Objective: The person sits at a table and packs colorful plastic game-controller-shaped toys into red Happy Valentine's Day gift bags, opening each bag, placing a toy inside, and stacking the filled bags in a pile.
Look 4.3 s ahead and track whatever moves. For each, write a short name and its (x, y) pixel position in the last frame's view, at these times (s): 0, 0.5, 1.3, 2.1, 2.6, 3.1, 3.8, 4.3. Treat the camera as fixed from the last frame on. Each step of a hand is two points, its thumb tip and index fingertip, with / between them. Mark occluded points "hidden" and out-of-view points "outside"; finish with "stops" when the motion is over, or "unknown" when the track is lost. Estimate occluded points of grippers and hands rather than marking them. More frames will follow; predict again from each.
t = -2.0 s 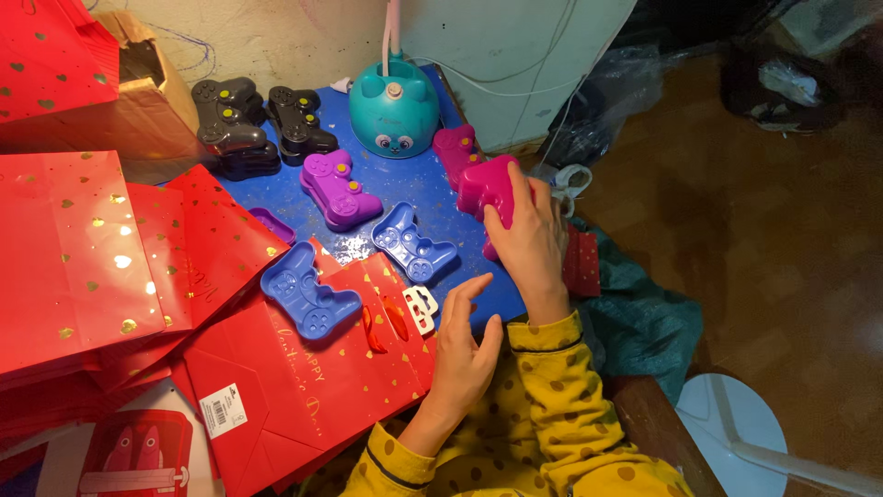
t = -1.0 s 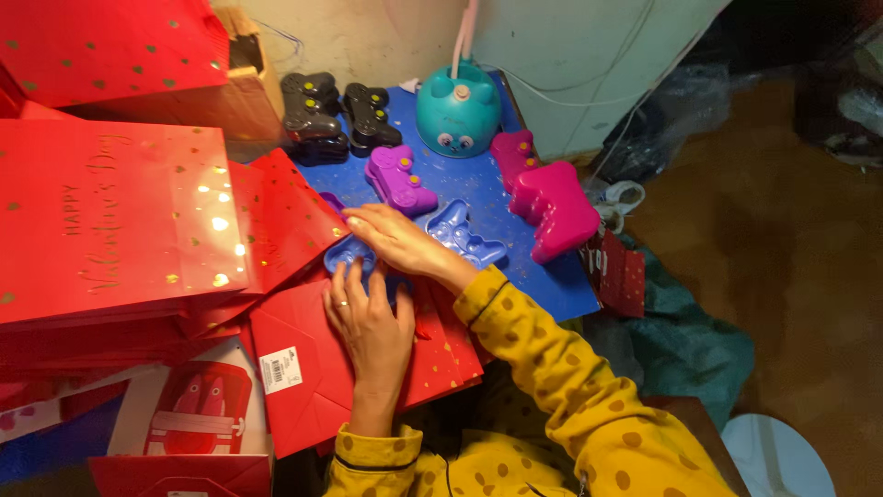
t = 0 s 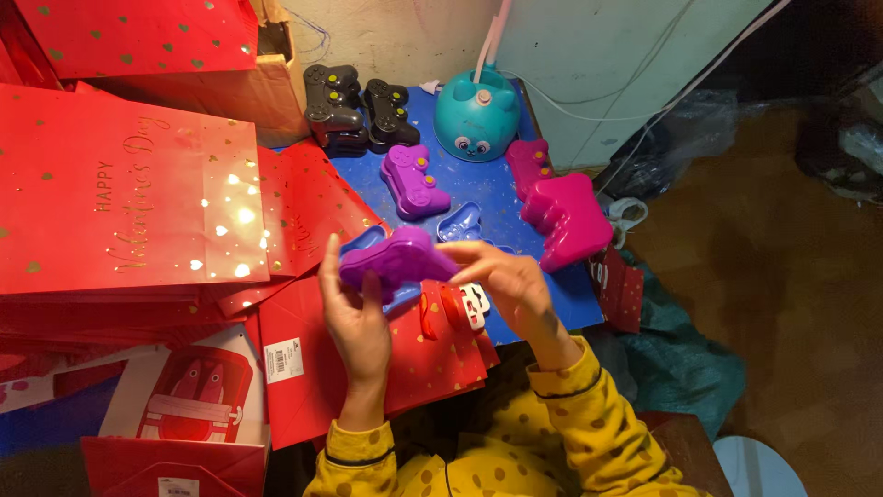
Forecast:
purple controller shell: (399, 260) (402, 275) (388, 166) (382, 174) stops
blue controller shell: (373, 251) (373, 251) (373, 251) (376, 267) (375, 272) (378, 263) (383, 276) (403, 266)
blue controller shell: (462, 226) (462, 226) (462, 226) (462, 238) (466, 239) (469, 255) (480, 256) (446, 256)
left hand: (373, 268)/(348, 236) (384, 270)/(371, 241) (404, 285)/(403, 267) (433, 304)/(384, 259) (412, 309)/(397, 282) (351, 289)/(359, 263) (350, 294)/(355, 276) (426, 311)/(416, 306)
right hand: (496, 275)/(455, 275) (431, 281)/(406, 265) (386, 204)/(409, 142) (472, 242)/(478, 200) (479, 252)/(483, 217) (478, 268)/(483, 217) (518, 264)/(473, 263) (472, 281)/(457, 247)

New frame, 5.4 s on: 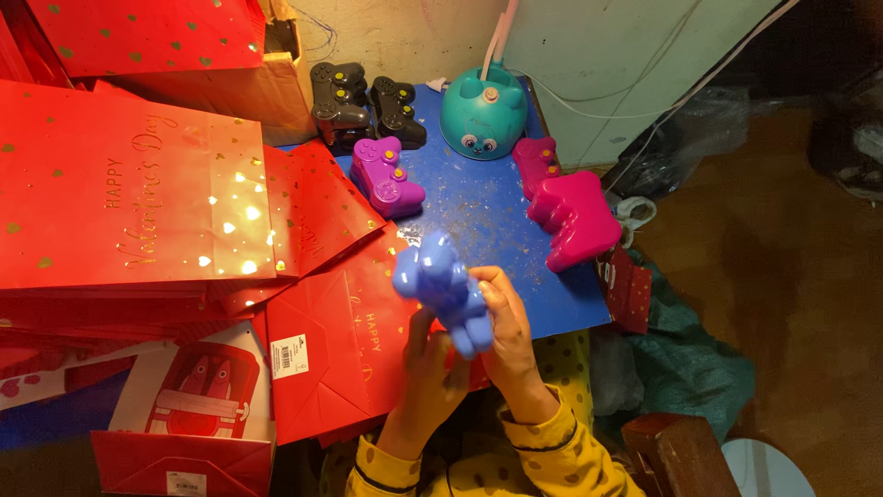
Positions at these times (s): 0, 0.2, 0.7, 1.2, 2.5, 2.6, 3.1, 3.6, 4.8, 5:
blue controller shell: (436, 295) (448, 297) (453, 302) (407, 299) (444, 182) (446, 184) (456, 198) stops
blue controller shell: (453, 287) (464, 289) (470, 295) (411, 289) (448, 171) (463, 184) stops
red Valentine's gift bag: (110, 186) (110, 186) (110, 186) (110, 186) (110, 186) (110, 186) (135, 177) (145, 177) (356, 269) (370, 290)
left hand: (463, 341)/(461, 331) (462, 352)/(462, 342) (482, 356)/(475, 343) (404, 312)/(387, 294) (422, 310)/(399, 279) (418, 310)/(396, 279) (244, 321)/(177, 315) (160, 245)/(175, 248) (350, 293)/(338, 242) (339, 311)/(332, 249)
right hand: (488, 283)/(469, 275) (498, 291)/(489, 259) (499, 295)/(472, 259) (449, 325)/(449, 269) (435, 194)/(461, 136) (401, 204)/(409, 154) (303, 228)/(308, 238) (346, 226)/(341, 236) (401, 255)/(389, 214) (417, 308)/(406, 298)

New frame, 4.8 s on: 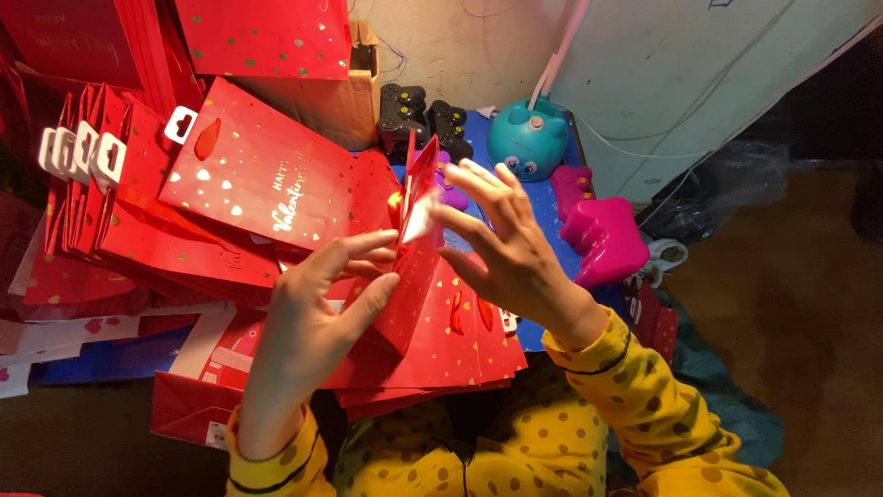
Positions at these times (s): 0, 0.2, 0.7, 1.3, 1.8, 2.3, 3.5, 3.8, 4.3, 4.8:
red Valentine's gift bag: (411, 248) (423, 264) (494, 338) (506, 309) (481, 289) (451, 287) (483, 330) (482, 334) (480, 325) (486, 326)
black toy controller: hidden hidden hidden hidden hidden hidden (521, 249) (515, 257) (550, 292) (565, 318)
left hand: (394, 280)/(389, 233) (384, 293)/(384, 237) (448, 290)/(431, 294) (452, 269)/(440, 269) (451, 271)/(439, 271) (386, 236)/(374, 230) (439, 346)/(401, 287) (437, 354)/(421, 298) (472, 366)/(440, 313) (465, 329)/(440, 278)
right hand: (441, 254)/(438, 214) (451, 302)/(443, 292) (494, 473)/(467, 440) (515, 382)/(512, 376) (463, 369)/(458, 358) (429, 293)/(420, 282) (527, 258)/(514, 242) (521, 261)/(505, 249) (549, 301)/(538, 292) (569, 324)/(559, 313)

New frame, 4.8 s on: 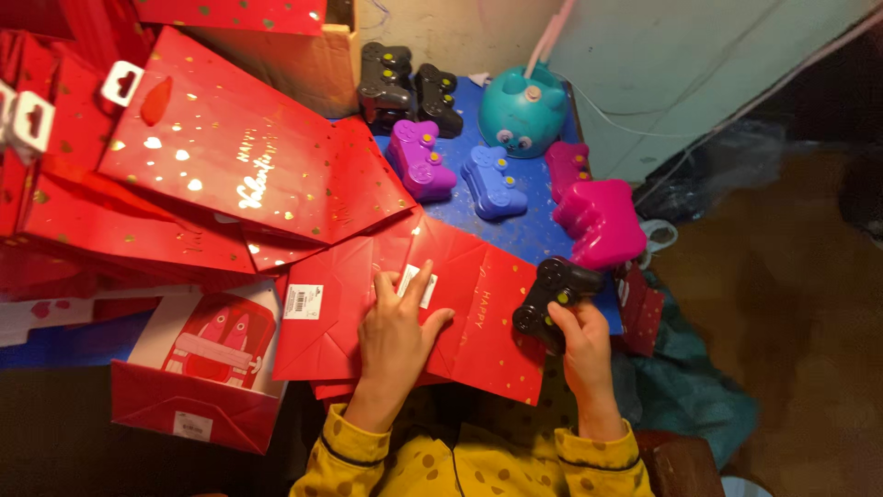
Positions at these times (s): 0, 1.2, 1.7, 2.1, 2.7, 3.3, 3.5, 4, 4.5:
red Valentine's gift bag: (472, 311) (394, 309) stops
black toy controller: (553, 301) (434, 198) (441, 88) stops
red Valentine's gift bag: (225, 141) (225, 141) (225, 141) (225, 141) (273, 143) (355, 147) (337, 216) (381, 244) (444, 231)
left hand: (451, 311)/(425, 258) (424, 248)/(409, 217) (474, 267)/(458, 227) (464, 253)/(458, 232) (373, 255)/(333, 232) (347, 228)/(309, 201) (327, 190)/(292, 148) (392, 242)/(375, 194) (388, 243)/(398, 219)
right hand: (556, 306)/(547, 294) (440, 232)/(450, 199) (433, 90)/(437, 99) (437, 101)/(459, 64) (304, 221)/(294, 160) (417, 228)/(404, 207) (389, 301)/(377, 271) (398, 309)/(389, 271) (438, 297)/(416, 274)

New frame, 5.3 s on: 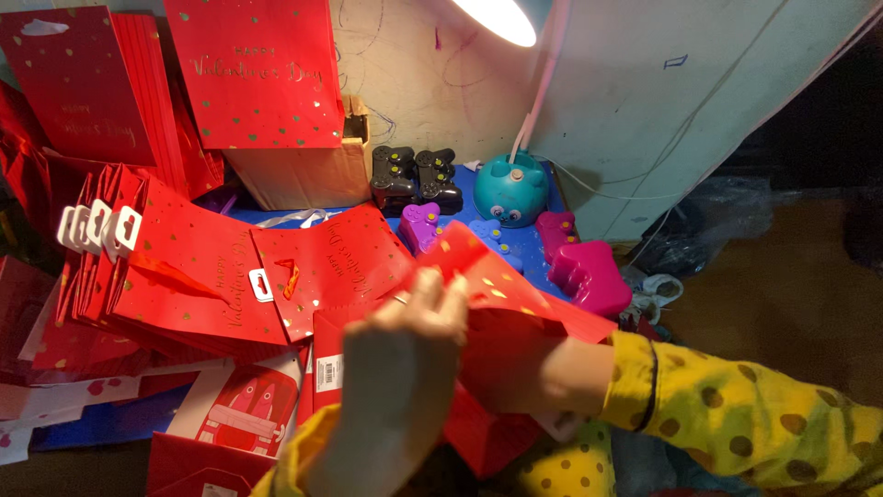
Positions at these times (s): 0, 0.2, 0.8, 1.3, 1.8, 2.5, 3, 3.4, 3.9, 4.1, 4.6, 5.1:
red Valentine's gift bag: (497, 331) (465, 326) (423, 292) (417, 311) (409, 335) (414, 374) (415, 381) (419, 385) (421, 388) (430, 388) (398, 369) (398, 369)
black toy controller: hidden (421, 289) hidden hidden hidden (487, 285) (482, 312) (484, 319) (480, 323) (492, 323) (459, 333) (441, 366)
left hand: (446, 315)/(451, 298) (381, 284)/(397, 245) (471, 320)/(476, 272) (419, 317)/(426, 284) (384, 314)/(387, 281) (430, 379)/(428, 357) (408, 354)/(392, 332) (410, 346)/(387, 293) (405, 335)/(394, 285) (399, 330)/(400, 306) (330, 393)/(297, 359) (423, 351)/(413, 311)
right hand: (480, 406)/(475, 375) (479, 406)/(464, 372) (452, 366)/(432, 335) (419, 360)/(399, 335) (474, 402)/(453, 376) (507, 289)/(483, 278) (506, 318)/(485, 308) (506, 325)/(485, 310) (501, 328)/(484, 311) (515, 325)/(496, 306) (480, 334)/(464, 315) (463, 353)/(451, 331)

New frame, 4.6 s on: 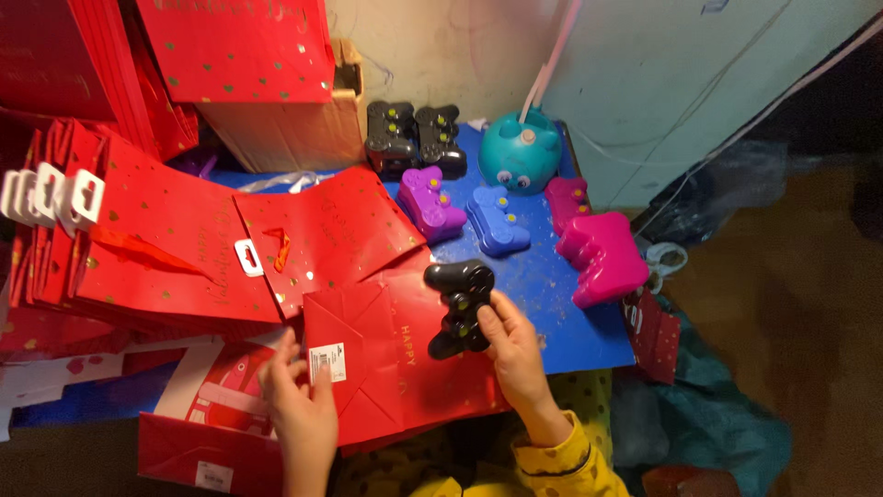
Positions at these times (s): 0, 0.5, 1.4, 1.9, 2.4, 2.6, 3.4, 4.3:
black toy controller: (461, 306) (442, 342) (431, 338) (417, 269) (445, 131) (441, 134) stops
red Valentine's gift bag: (328, 235) (328, 235) (328, 235) (328, 235) (328, 235) (328, 235) (332, 235) (333, 190)
left hand: (327, 365)/(291, 331) (423, 324)/(412, 282) (428, 332)/(417, 315) (405, 312)/(400, 289) (467, 301)/(455, 267) (461, 304)/(457, 280) (405, 334)/(410, 320) (434, 355)/(431, 333)
right hand: (483, 307)/(466, 286) (465, 326)/(451, 303) (443, 326)/(448, 304) (426, 326)/(439, 271) (445, 165)/(465, 134) (442, 165)/(458, 131) (384, 288)/(347, 260) (409, 204)/(408, 204)

